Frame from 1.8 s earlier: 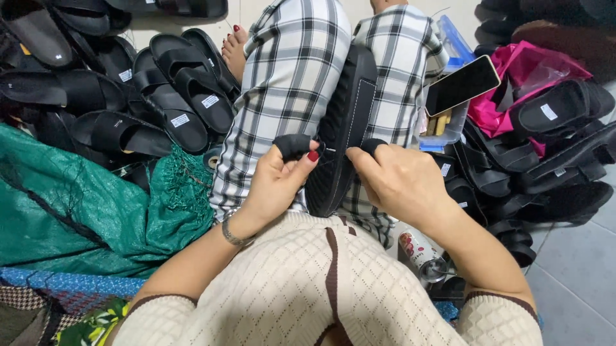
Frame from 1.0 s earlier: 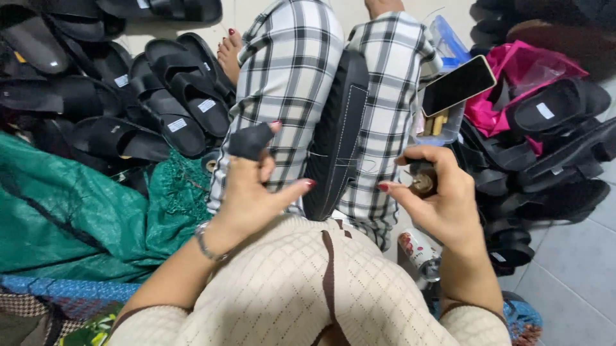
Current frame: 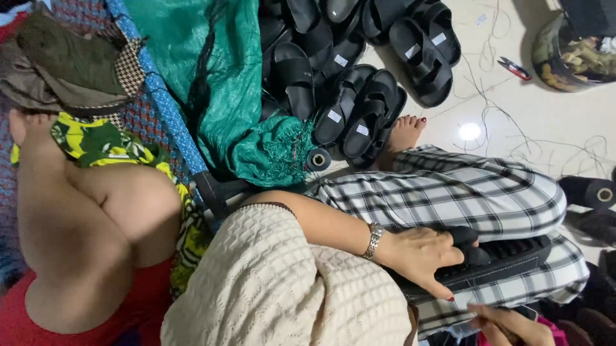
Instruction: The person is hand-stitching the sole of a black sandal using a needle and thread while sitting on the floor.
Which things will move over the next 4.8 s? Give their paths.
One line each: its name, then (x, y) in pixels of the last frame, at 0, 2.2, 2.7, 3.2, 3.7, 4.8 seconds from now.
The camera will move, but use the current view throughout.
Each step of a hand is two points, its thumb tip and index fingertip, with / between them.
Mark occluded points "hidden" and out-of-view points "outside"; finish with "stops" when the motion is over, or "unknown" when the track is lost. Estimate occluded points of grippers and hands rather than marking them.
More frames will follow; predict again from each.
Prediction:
black sandal with white stitching: (486, 262) (494, 269) (494, 257) (486, 245) (483, 258) (476, 253)
wooden-handled stitching awl: hidden hidden hidden (520, 264) (503, 274) (500, 293)
left hand: (446, 295)/(451, 261) (448, 272)/(428, 268) (447, 318)/(426, 265) (423, 282)/(424, 256) (422, 291)/(411, 252) (427, 283)/(408, 245)
right hand: (491, 327)/(478, 310) (521, 295)/(508, 293) (518, 259)/(558, 262) (504, 238)/(554, 237) (492, 256)/(543, 250) (511, 271)/(521, 261)

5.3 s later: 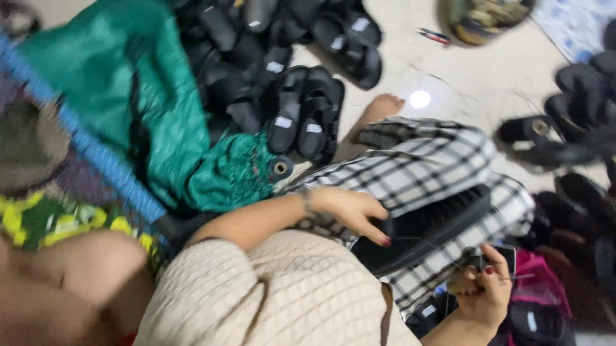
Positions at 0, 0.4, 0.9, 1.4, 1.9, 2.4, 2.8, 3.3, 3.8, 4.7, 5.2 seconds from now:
black sandal with white stitching: (424, 229) (424, 229) (427, 236) (432, 235) (445, 239) (460, 238) (448, 235) (462, 237) (451, 238) stops
wooden-handled stitching awl: (478, 270) (479, 276) (479, 286) (483, 281) (467, 271) (469, 270) (470, 285) (476, 293) (459, 287) (490, 294) (514, 281)
thin sewing thread: (414, 240) (425, 243) (443, 246) (433, 243) (435, 243) (436, 242) (426, 249) (451, 253) (453, 257) (469, 261) (457, 255)
left hand: (382, 242)/(367, 230) (338, 121)/(329, 102) (411, 271)/(490, 223) (414, 266)/(483, 221) (419, 276)/(482, 224) (426, 246)/(432, 237) (417, 273)/(402, 241) (450, 285)/(440, 239) (436, 246)/(453, 234) (451, 254)/(436, 237) (432, 257)/(404, 243)
right hand: (487, 271)/(489, 247) (502, 324)/(518, 304) (465, 291)/(468, 261) (476, 294)/(469, 258) (461, 284)/(459, 257) (459, 266)/(463, 259) (469, 292)/(465, 263) (451, 282)/(452, 280) (455, 288)/(458, 281) (472, 276)/(497, 257) (497, 255)/(491, 261)

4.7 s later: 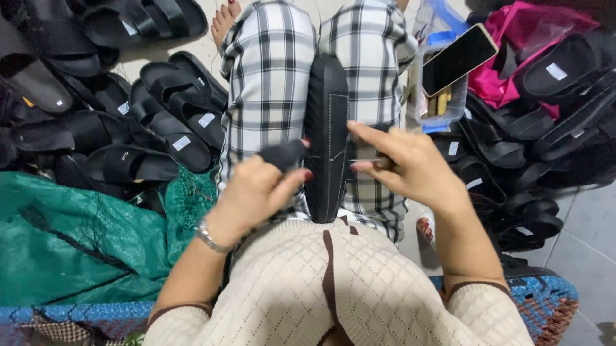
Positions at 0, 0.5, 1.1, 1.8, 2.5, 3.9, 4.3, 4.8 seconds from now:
wooden-handled stitching awl: (379, 163) (383, 133) (364, 156) (355, 159) (346, 153) (440, 139) (391, 143) (375, 159)
thin sewing thread: (337, 157) (330, 158) (302, 164) (300, 167) (307, 155) (338, 152) (342, 154) (338, 152)
left hand: (312, 173)/(297, 166) (319, 178)/(296, 187) (258, 153)/(228, 99) (324, 191)/(317, 111) (291, 181)/(301, 165) (326, 187)/(293, 125) (347, 188)/(309, 148) (338, 187)/(306, 150)
right hand: (356, 162)/(352, 128) (347, 130)/(352, 136) (359, 165)/(334, 149) (367, 181)/(334, 152) (350, 164)/(352, 147) (421, 130)/(416, 125) (367, 124)/(367, 128) (356, 161)/(356, 153)

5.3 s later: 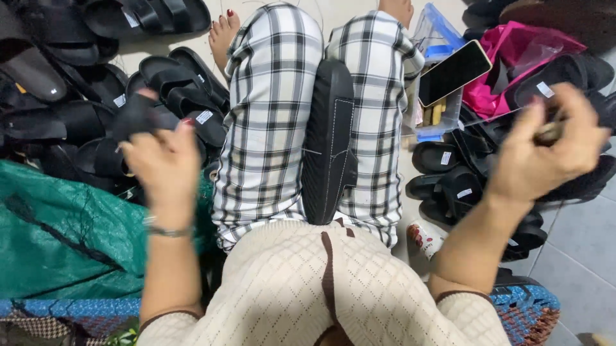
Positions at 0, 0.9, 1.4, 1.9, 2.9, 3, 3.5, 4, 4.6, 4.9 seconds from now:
wooden-handled stitching awl: (549, 132) (392, 137) (376, 158) (375, 155) (355, 158) (355, 154) (415, 177) (470, 147) (383, 166) (545, 149)
thin sewing thread: (337, 154) (343, 159) (308, 163) (312, 162) (320, 155) (317, 152) (334, 156) (344, 158) (340, 153) (334, 148)
left hand: (184, 128)/(162, 135) (317, 196)/(292, 213) (299, 182)/(274, 82) (331, 185)/(331, 115) (310, 167)/(309, 160) (319, 175)/(312, 160) (308, 189)/(280, 134) (336, 195)/(311, 133) (293, 159)/(286, 144) (177, 120)/(168, 101)
right hand: (537, 97)/(554, 86) (357, 129)/(361, 135) (375, 172)/(349, 152) (381, 171)/(349, 150) (351, 159)/(344, 143) (351, 154)/(345, 143) (395, 189)/(389, 163) (447, 135)/(464, 107) (370, 143)/(368, 139) (515, 111)/(540, 96)

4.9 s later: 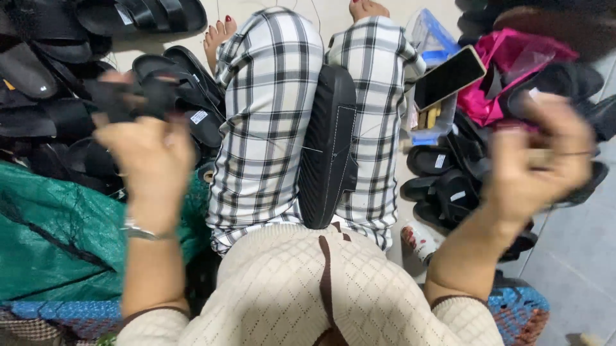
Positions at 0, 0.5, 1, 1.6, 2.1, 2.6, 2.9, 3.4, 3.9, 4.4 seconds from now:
wooden-handled stitching awl: (539, 157) (424, 152) (455, 104) (380, 156) (358, 157) (376, 158) (362, 152) (359, 154) (405, 194) (417, 165)
thin sewing thread: (333, 153) (350, 160) (341, 155) (313, 165) (310, 166) (306, 167) (320, 161) (314, 153) (331, 157) (345, 159)
left hand: (173, 123)/(164, 103) (334, 166)/(328, 149) (234, 183)/(230, 191) (320, 186)/(328, 100) (328, 188)/(331, 105) (279, 197)/(281, 189) (315, 179)/(319, 171) (305, 161)/(307, 149) (331, 181)/(303, 141) (340, 190)/(315, 132)
right hand: (509, 119)/(533, 105) (398, 146)/(386, 161) (437, 113)/(451, 78) (375, 169)/(350, 150) (374, 173)/(338, 149) (457, 105)/(461, 87) (351, 154)/(350, 139) (350, 160)/(343, 148) (398, 191)/(375, 171) (387, 177)/(389, 184)

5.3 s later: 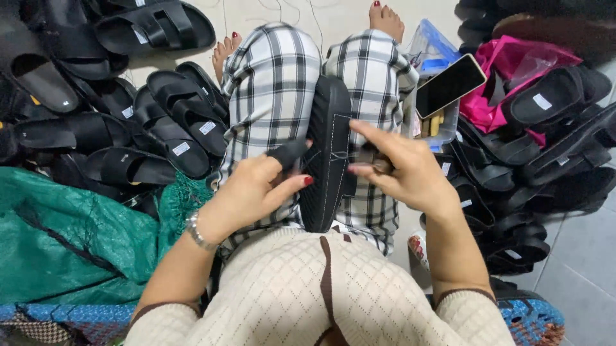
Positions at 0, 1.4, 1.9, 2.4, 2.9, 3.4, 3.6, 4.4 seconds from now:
wooden-handled stitching awl: (381, 165) (372, 156) (370, 155) (349, 162) (354, 155) (349, 166) (400, 170) (364, 148)
thin sewing thread: (337, 156) (307, 167) (306, 168) (301, 170) (297, 172) (316, 172) (330, 161) (312, 156)
left hand: (316, 185)/(295, 179) (315, 192)/(315, 105) (315, 190)/(320, 109) (322, 189)/(321, 115) (282, 191)/(288, 181) (326, 190)/(309, 170) (302, 186)/(307, 161) (302, 176)/(305, 165)
right hand: (356, 166)/(353, 126) (367, 170)/(340, 151) (373, 167)/(338, 150) (363, 178)/(331, 151) (347, 156)/(342, 144) (357, 164)/(331, 151) (400, 182)/(370, 148) (371, 160)/(334, 139)

